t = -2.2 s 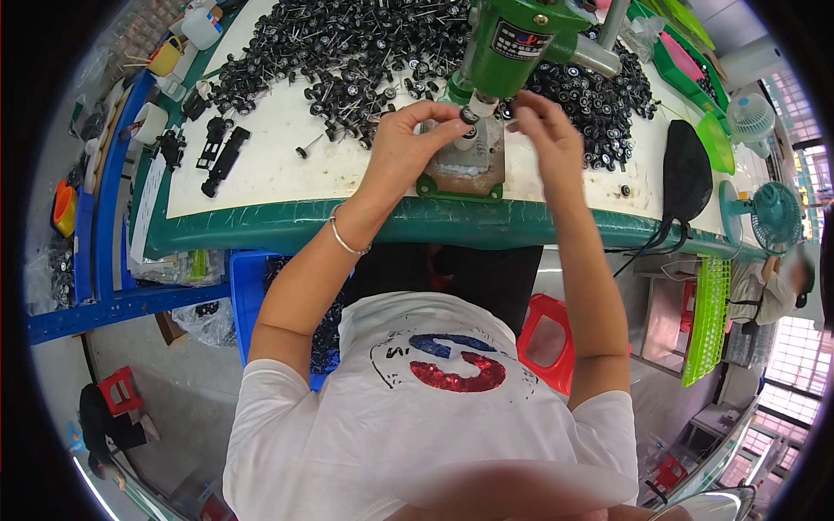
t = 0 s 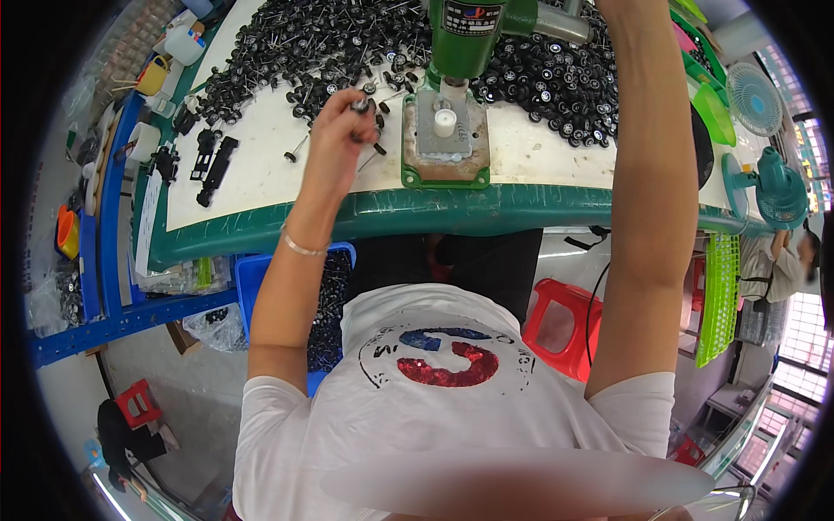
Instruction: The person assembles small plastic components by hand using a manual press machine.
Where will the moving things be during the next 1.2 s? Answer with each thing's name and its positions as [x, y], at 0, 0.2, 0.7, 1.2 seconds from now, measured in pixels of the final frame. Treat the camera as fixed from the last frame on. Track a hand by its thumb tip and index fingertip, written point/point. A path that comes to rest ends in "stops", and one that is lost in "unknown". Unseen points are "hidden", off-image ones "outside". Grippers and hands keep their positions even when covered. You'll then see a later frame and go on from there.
black wheel and axle assembly: [361, 104] [337, 166] [352, 153] [385, 122]
metal axle with black wheel: hidden hidden [380, 138] [412, 107]
left hand: [364, 118]/[363, 99] [360, 167]/[353, 152] [375, 154]/[371, 148] [411, 123]/[410, 117]

